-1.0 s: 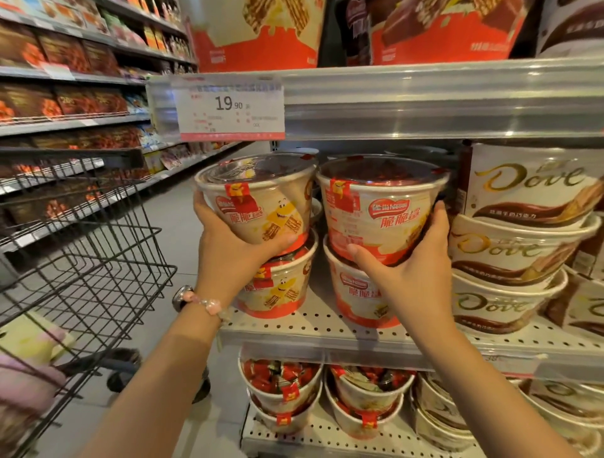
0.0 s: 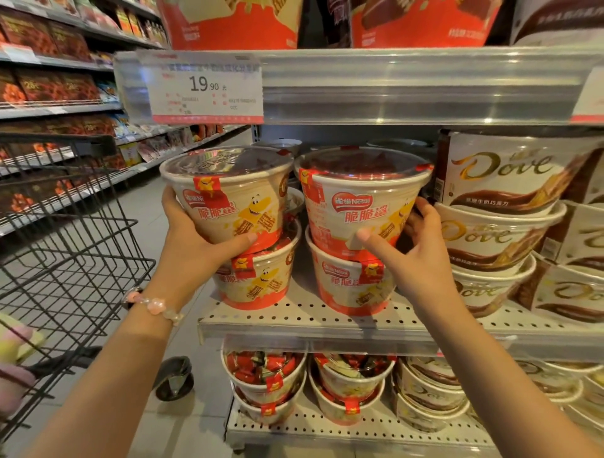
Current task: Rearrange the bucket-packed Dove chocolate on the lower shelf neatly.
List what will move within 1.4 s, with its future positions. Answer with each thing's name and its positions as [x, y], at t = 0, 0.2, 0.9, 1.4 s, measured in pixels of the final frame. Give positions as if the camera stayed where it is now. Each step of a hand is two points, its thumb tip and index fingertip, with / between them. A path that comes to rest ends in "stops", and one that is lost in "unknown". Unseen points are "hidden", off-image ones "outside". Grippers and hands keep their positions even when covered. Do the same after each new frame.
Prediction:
left hand: [255, 238]/[189, 174] [260, 240]/[189, 174] [282, 277]/[190, 225] [286, 279]/[201, 231]
right hand: [358, 231]/[412, 188] [349, 230]/[397, 199] [333, 293]/[399, 251] [332, 295]/[403, 254]

